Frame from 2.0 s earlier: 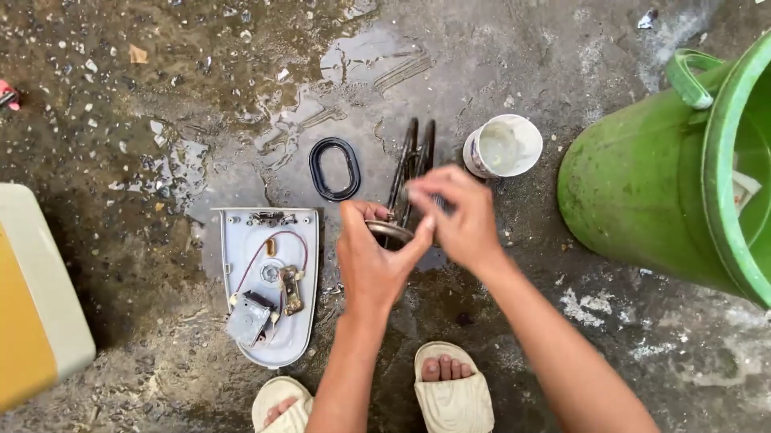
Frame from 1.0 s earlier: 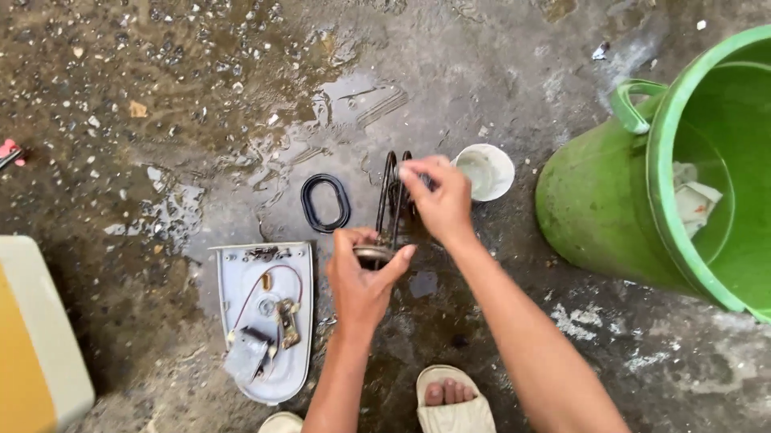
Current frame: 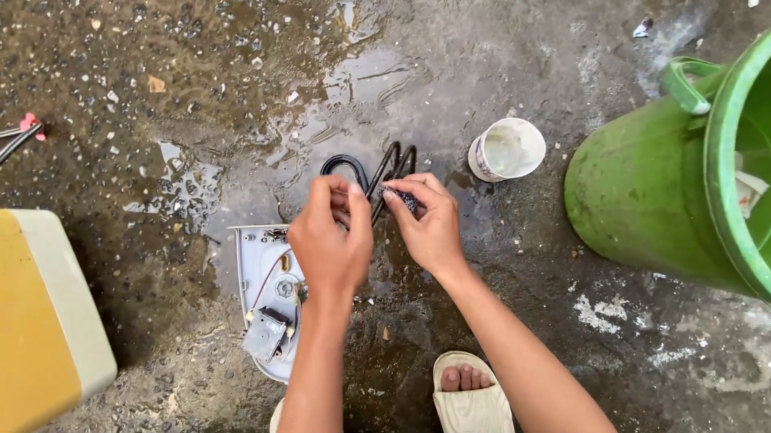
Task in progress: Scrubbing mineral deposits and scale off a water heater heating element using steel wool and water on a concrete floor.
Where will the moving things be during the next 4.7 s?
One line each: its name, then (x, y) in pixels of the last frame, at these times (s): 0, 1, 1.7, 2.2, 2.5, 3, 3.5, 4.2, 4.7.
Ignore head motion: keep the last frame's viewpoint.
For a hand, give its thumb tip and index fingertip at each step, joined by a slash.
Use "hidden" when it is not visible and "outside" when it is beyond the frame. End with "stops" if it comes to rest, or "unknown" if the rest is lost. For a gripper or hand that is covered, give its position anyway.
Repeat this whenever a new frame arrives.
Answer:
dark looped metal heating element: (385, 180) (379, 165) (380, 182) (376, 182) (378, 183) (378, 179) (370, 183) (366, 174) (371, 183)
steel wool scrubber: (404, 200) (401, 188) (404, 160) (410, 162) (411, 156) (397, 206) (405, 152) (393, 192) (410, 165)
left hand: (354, 188)/(352, 196) (348, 164)/(356, 219) (327, 165)/(337, 217) (332, 148)/(343, 201) (328, 157)/(337, 206) (325, 161)/(337, 209) (329, 167)/(336, 217) (317, 164)/(321, 216) (345, 175)/(342, 226)
right hand: (388, 195)/(384, 183) (385, 178)/(386, 180) (390, 155)/(389, 149) (394, 153)/(394, 147) (395, 149)/(395, 142) (375, 201)/(373, 191) (388, 144)/(385, 142) (378, 180)/(369, 180) (391, 158)/(390, 156)

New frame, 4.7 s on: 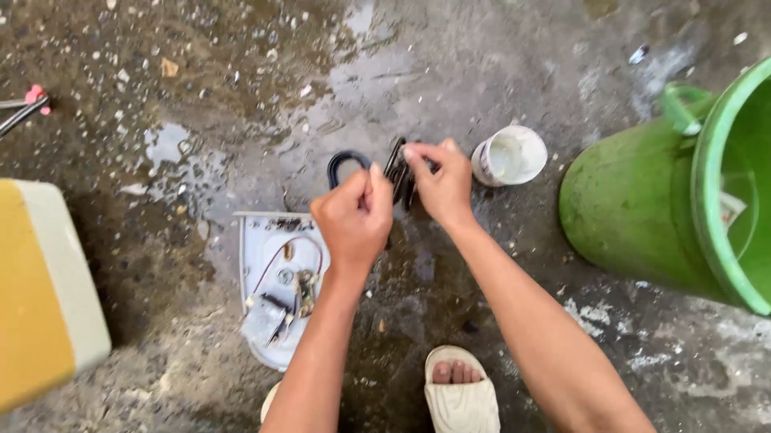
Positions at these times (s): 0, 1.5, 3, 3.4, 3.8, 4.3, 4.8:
dark looped metal heating element: (396, 176) (426, 221) (412, 198) (388, 181) (392, 194) (399, 209) (410, 228)
steel wool scrubber: (425, 164) (461, 223) hidden hidden hidden hidden hidden
white plastic cup: (510, 156) (510, 156) (505, 152) (442, 206) (420, 246) (412, 275) (422, 311)
left hand: (372, 167)/(366, 216) (416, 259)/(408, 256) (407, 234)/(399, 243) (405, 218)/(391, 205) (403, 218)/(394, 216) (415, 218)/(411, 224) (416, 232)/(418, 235)
right hand: (407, 156)/(406, 153) (473, 218)/(462, 204) (477, 177)/(520, 144) (457, 231)/(455, 169) (446, 268)/(436, 197) (446, 289)/(443, 219) (437, 306)/(469, 241)

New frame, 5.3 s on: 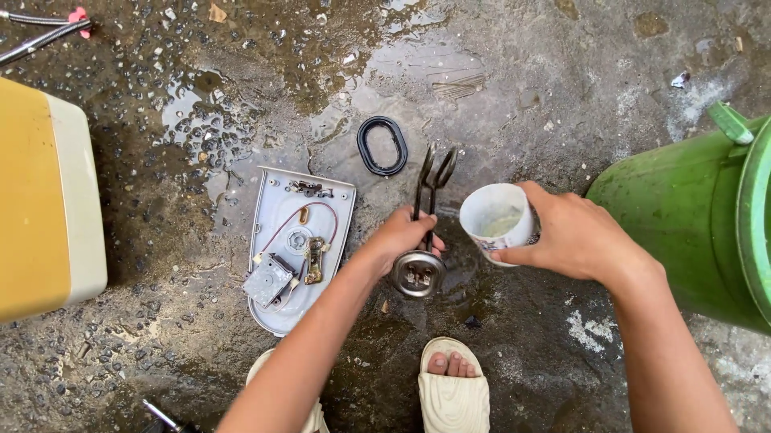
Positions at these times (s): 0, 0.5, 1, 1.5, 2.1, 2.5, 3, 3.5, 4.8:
dark looped metal heating element: (425, 210) (409, 142) (416, 189) (408, 169) (424, 164) (444, 166) (454, 137) (462, 164) (466, 150)
steel wool scrubber: hidden hidden hidden hidden (500, 163) (502, 148) (509, 114) (508, 143) (502, 136)
white plastic cup: (499, 221) (547, 192) stops
left hand: (429, 219)/(432, 224) (399, 181)/(398, 171) (432, 184)/(423, 184) (431, 138)/(436, 140) (437, 183)/(435, 189) (452, 203)/(426, 220) (465, 164)/(451, 97) (467, 196)/(463, 129) (472, 184)/(469, 113)
right hand: (506, 259)/(523, 208) (522, 213)/(571, 181) (518, 288)/(543, 261) (510, 228)/(501, 215) (501, 146)/(485, 133) (507, 139)/(507, 122) (499, 108)/(495, 86) (508, 152)/(510, 121) (492, 152)/(508, 114)

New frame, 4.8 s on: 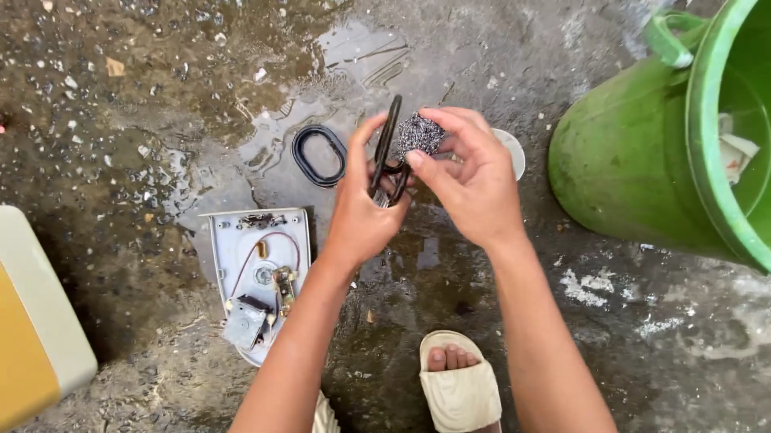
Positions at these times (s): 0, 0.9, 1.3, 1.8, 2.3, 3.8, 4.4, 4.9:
dark looped metal heating element: (389, 156) (425, 126) (423, 134) (414, 138) (405, 139) (392, 127) (378, 163) (378, 156)
steel wool scrubber: (419, 135) (467, 108) (463, 106) (452, 118) (435, 154) (420, 147) (415, 149) (396, 133)
left hand: (406, 192)/(380, 115) (435, 151)/(430, 83) (433, 153)/(425, 84) (422, 162)/(413, 93) (417, 165)/(398, 101) (414, 154)/(390, 87) (384, 169)/(368, 147) (386, 177)/(371, 156)
right hand: (412, 156)/(421, 108) (458, 109)/(460, 87) (448, 106)/(452, 89) (440, 113)/(441, 103) (413, 153)/(416, 140) (401, 141)/(396, 133) (417, 154)/(413, 126) (380, 132)/(379, 117)

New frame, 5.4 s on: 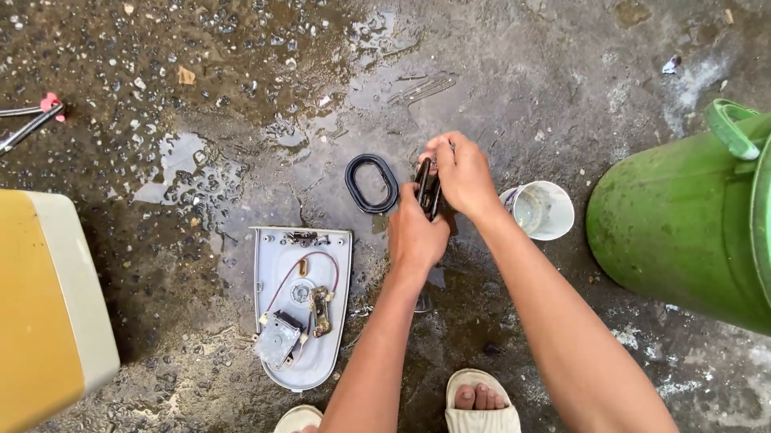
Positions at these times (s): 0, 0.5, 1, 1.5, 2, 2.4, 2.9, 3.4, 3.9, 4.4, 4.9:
dark looped metal heating element: (428, 191) (431, 187) (430, 186) (431, 186) (433, 186) (430, 188) (429, 188) (433, 193) (427, 230) (450, 220) (453, 215)
steel wool scrubber: (435, 161) (438, 158) (442, 153) (438, 160) (451, 159) (456, 173) (455, 169) (457, 168) (434, 203) (512, 215) (490, 188)
left hand: (434, 213)/(417, 189) (438, 211)/(417, 188) (436, 213)/(416, 189) (436, 212)/(418, 190) (436, 214)/(416, 192) (438, 214)/(417, 192) (436, 212)/(415, 189) (437, 217)/(418, 194) (431, 246)/(415, 214) (469, 254)/(466, 241) (456, 247)/(445, 200)
right hand: (441, 144)/(428, 149) (446, 141)/(426, 146) (437, 143)/(423, 146) (440, 146)/(420, 153) (439, 150)/(436, 150) (441, 170)/(445, 162) (443, 155)/(442, 164) (444, 156)/(447, 163) (440, 182)/(440, 189) (524, 197)/(521, 198) (470, 176)/(475, 182)

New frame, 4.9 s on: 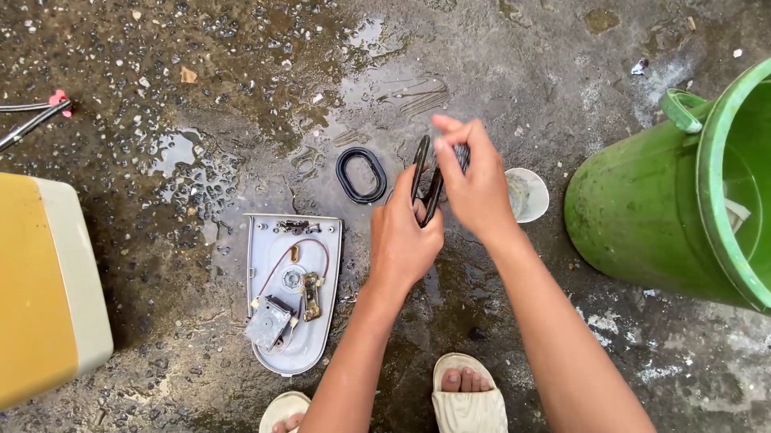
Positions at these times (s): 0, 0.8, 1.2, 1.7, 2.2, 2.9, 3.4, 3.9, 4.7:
dark looped metal heating element: (426, 183) (417, 185) (433, 198) (387, 203) (398, 180) (418, 123) (417, 97) (432, 98) (440, 105)
steel wool scrubber: (458, 156) (424, 152) (465, 154) (436, 211) (453, 162) (451, 107) (442, 76) (455, 101) (469, 63)
left hand: (429, 210)/(419, 170) (438, 213)/(407, 162) (456, 241)/(392, 176) (429, 235)/(359, 176) (398, 214)/(384, 178) (446, 157)/(404, 91) (433, 126)/(409, 68) (441, 128)/(427, 71) (440, 146)/(430, 80)
right hand: (440, 145)/(445, 151) (422, 134)/(419, 136) (459, 140)/(440, 142) (400, 239)/(411, 195) (430, 187)/(405, 143) (453, 122)/(453, 80) (436, 78)/(441, 59) (446, 109)/(440, 86) (460, 65)/(465, 48)

